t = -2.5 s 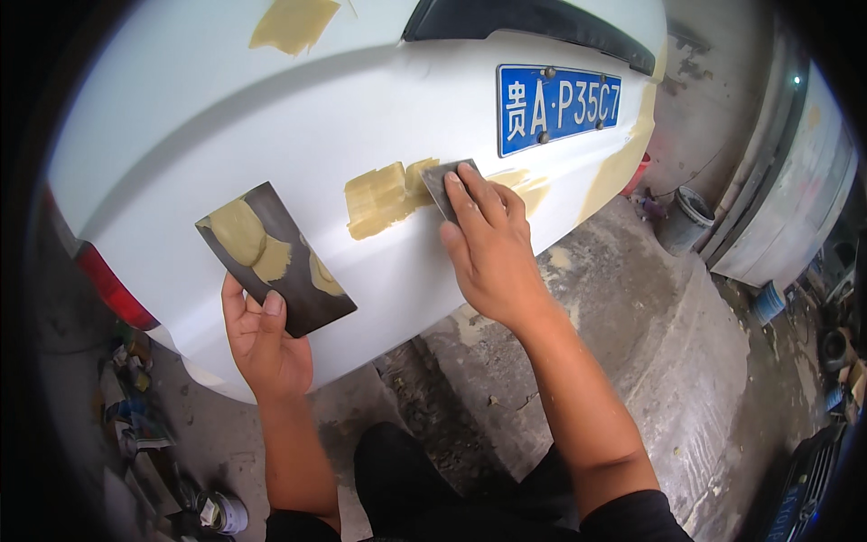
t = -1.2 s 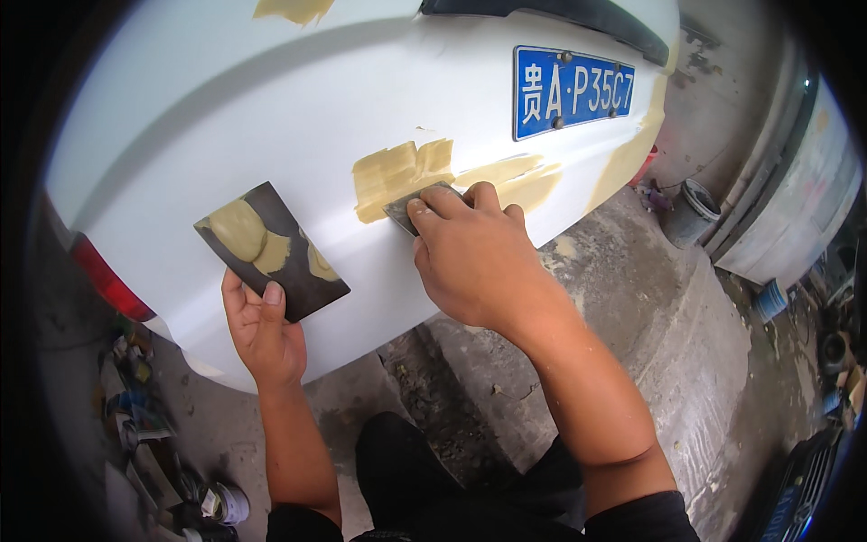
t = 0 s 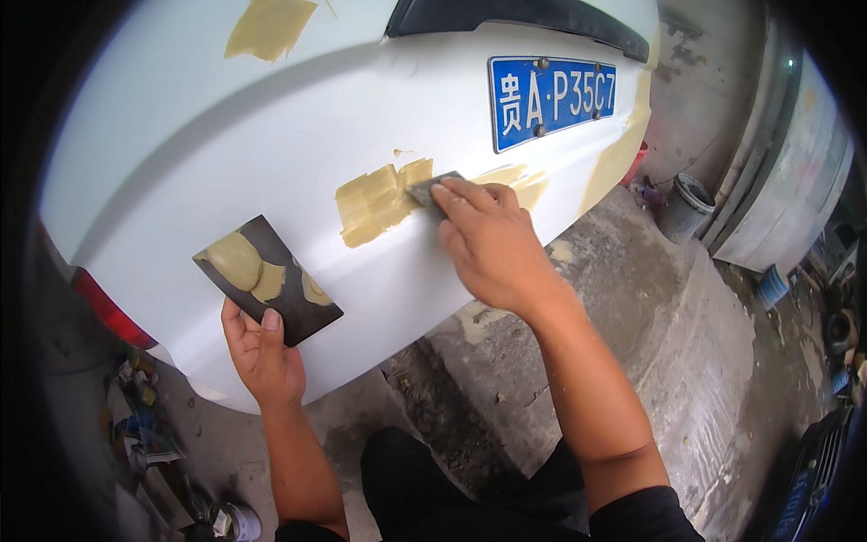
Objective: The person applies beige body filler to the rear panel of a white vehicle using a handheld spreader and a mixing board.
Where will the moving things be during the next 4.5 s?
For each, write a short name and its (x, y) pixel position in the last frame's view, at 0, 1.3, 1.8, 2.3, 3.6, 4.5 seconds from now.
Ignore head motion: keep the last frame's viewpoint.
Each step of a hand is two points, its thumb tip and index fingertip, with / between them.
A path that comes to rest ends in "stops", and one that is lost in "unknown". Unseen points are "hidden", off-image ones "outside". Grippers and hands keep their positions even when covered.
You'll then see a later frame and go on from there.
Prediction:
metal mixing board with beige filler: (267, 280) (383, 290) (413, 255) (415, 400) (413, 450) (425, 442)
gray metal spreader: (442, 198) (525, 286) (505, 283) (504, 214) (493, 214) (529, 199)
left hand: (269, 314)/(242, 273) (389, 324)/(358, 284) (426, 293)/(387, 262) (411, 430)/(387, 388) (409, 481)/(384, 443) (420, 474)/(395, 435)
right hand: (450, 220)/(445, 183) (520, 322)/(520, 282) (518, 324)/(505, 289) (511, 250)/(496, 206) (490, 239)/(475, 209) (526, 218)/(511, 189)

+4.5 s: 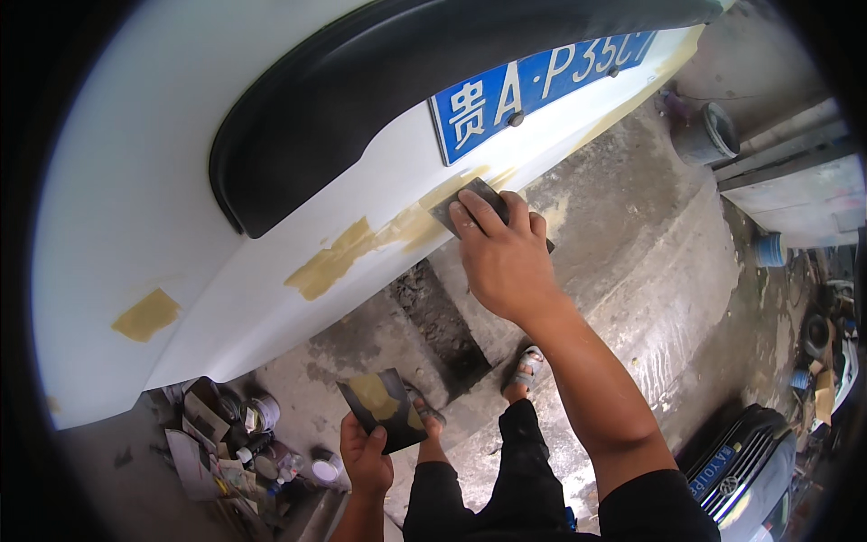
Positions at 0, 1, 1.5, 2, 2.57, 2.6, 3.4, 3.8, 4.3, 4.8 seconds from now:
metal mixing board with beige filler: (383, 409) (392, 400) (388, 398) (378, 400) (360, 356) (360, 352) (315, 367) (289, 370) (326, 351) (296, 353)
gray metal spreader: (482, 217) (473, 209) (449, 235) (430, 209) (431, 383) (434, 384) (461, 286) (416, 304) (445, 378) (405, 372)
left hand: (381, 432)/(366, 406) (386, 421)/(374, 394) (383, 420)/(369, 391) (374, 421)/(358, 393) (363, 394)/(339, 353) (365, 389)/(339, 347) (333, 409)/(285, 371) (293, 408)/(259, 353) (326, 392)/(298, 333) (303, 401)/(276, 347)
right hand: (474, 240)/(464, 202) (465, 242)/(455, 202) (437, 270)/(428, 231) (420, 245)/(418, 201) (444, 386)/(426, 347) (454, 391)/(437, 356) (465, 326)/(457, 285) (419, 350)/(407, 298) (439, 423)/(432, 394) (406, 416)/(406, 380)

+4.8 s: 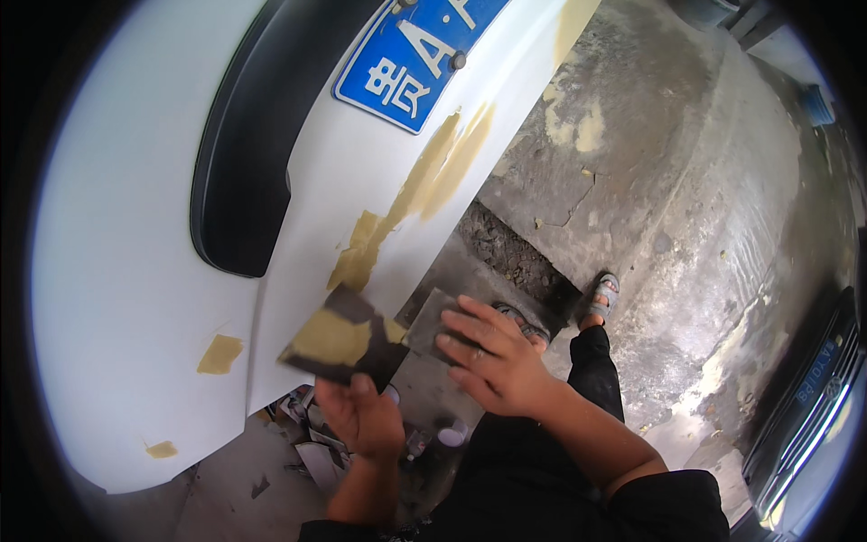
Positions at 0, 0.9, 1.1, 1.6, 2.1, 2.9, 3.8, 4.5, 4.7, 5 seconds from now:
metal mixing board with beige filler: (344, 341) (330, 376) (331, 374) (332, 366) (333, 365) (339, 340) (354, 372) (348, 367) (345, 364) (341, 359)
gray metal spreader: (444, 329) (370, 195) (369, 201) (367, 215) (373, 205) (420, 317) (376, 185) (416, 213) (393, 207) (376, 226)
left hand: (359, 378)/(327, 341) (336, 409)/(305, 380) (333, 403)/(304, 374) (335, 398)/(307, 366) (335, 397)/(306, 362) (342, 370)/(311, 332) (355, 398)/(326, 362) (349, 397)/(317, 361) unknown
right hand: (457, 369)/(444, 337) (362, 231)/(384, 185) unknown

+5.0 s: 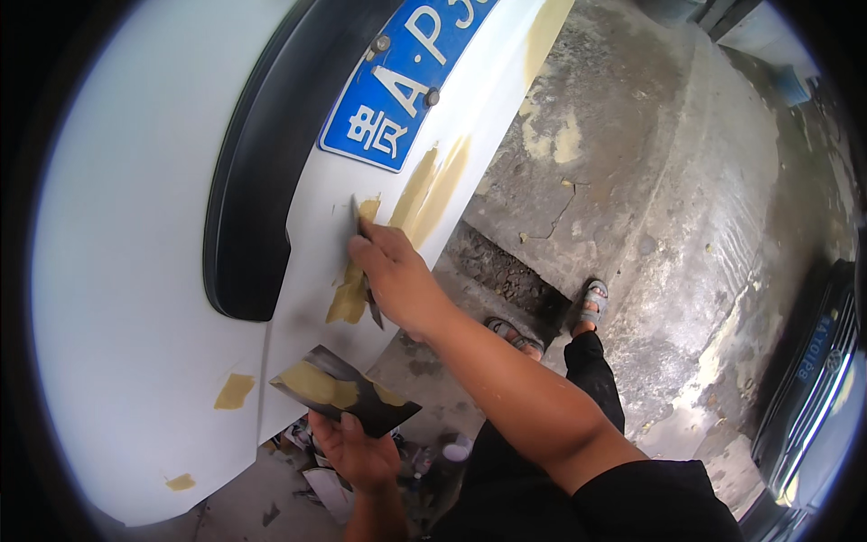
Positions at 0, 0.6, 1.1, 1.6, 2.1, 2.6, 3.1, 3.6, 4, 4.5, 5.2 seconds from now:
metal mixing board with beige filler: (344, 390) (343, 395) (350, 386) (420, 389) (433, 415) (432, 414) (436, 412) (429, 414) (427, 415) (433, 414) (439, 409)
gray metal spreader: (366, 264) (357, 252) (387, 277) (452, 329) (413, 365) (411, 362) (415, 359) (410, 367) (412, 368) (413, 365) (418, 360)
left hand: (346, 420)/(315, 387) (344, 420)/(315, 389) (352, 410)/(325, 376) (408, 406)/(405, 370) (417, 425)/(425, 395) (415, 427)/(421, 397) (419, 425)/(424, 393) (412, 428)/(422, 394) (414, 427)/(420, 397) (416, 426)/(424, 397) (419, 425)/(432, 397)
right hand: (361, 239)/(362, 227) (362, 277)/(373, 232) (395, 318)/(381, 277) (460, 327)/(434, 310) (419, 266)/(415, 202) (406, 313)/(379, 258) (414, 308)/(374, 273) (472, 183)/(426, 157) (466, 194)/(419, 167) (421, 259)/(405, 205) (408, 318)/(380, 279)

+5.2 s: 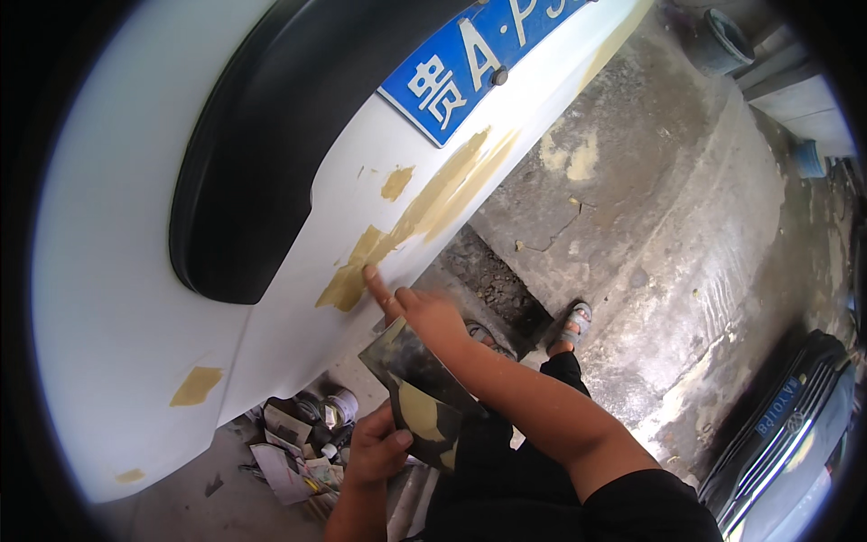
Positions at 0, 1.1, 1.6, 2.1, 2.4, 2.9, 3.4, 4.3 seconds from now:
metal mixing board with beige filler: (428, 421) (436, 403) (392, 351) (358, 370) (372, 386) stops
gray metal spreader: (412, 364) (446, 340) (495, 334) (471, 298) (427, 267) (422, 266) (434, 259) (410, 277)
left hand: (405, 437)/(421, 406) (412, 417)/(432, 383) (392, 382)/(375, 339) (362, 400)/(342, 365) (375, 413)/(355, 381) stops
right hand: (402, 314)/(382, 265) (460, 337)/(422, 323) (491, 373)/(483, 338) (472, 335)/(463, 302) (431, 304)/(411, 273) (426, 304)/(405, 271) (435, 294)/(414, 261) (411, 313)/(394, 281)

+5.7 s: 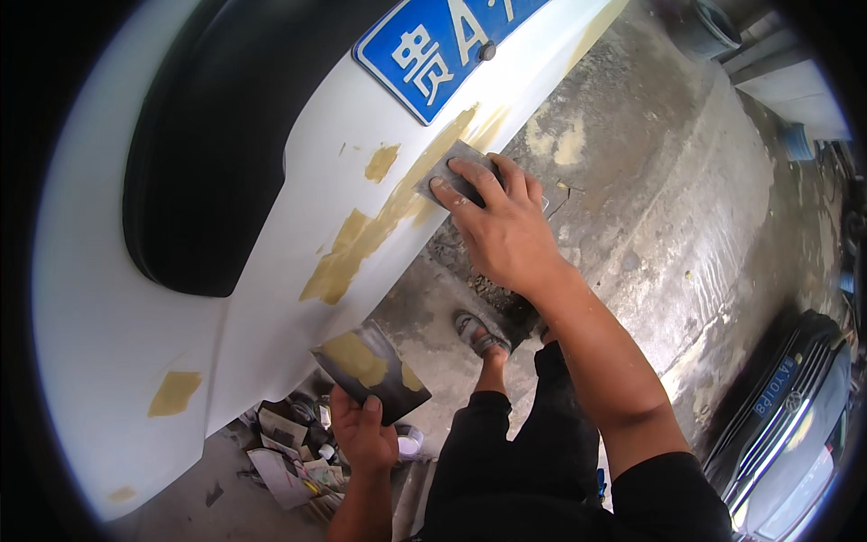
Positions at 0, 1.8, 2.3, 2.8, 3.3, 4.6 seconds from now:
metal mixing board with beige filler: (371, 373) (400, 344) (405, 347) (409, 350) (406, 351) (379, 360)
gray metal spreader: (465, 180) (501, 154) (512, 127) (508, 127) (495, 156) (445, 220)
left hand: (375, 402)/(349, 364) (404, 376)/(385, 340) (407, 381)/(390, 342) (411, 381)/(392, 344) (409, 382)/(390, 344) (388, 394)/(356, 351)
right hand: (472, 221)/(446, 189) (504, 190)/(477, 157) (516, 166)/(489, 133) (503, 163)/(480, 133) (490, 193)/(467, 161) (430, 264)/(417, 213)

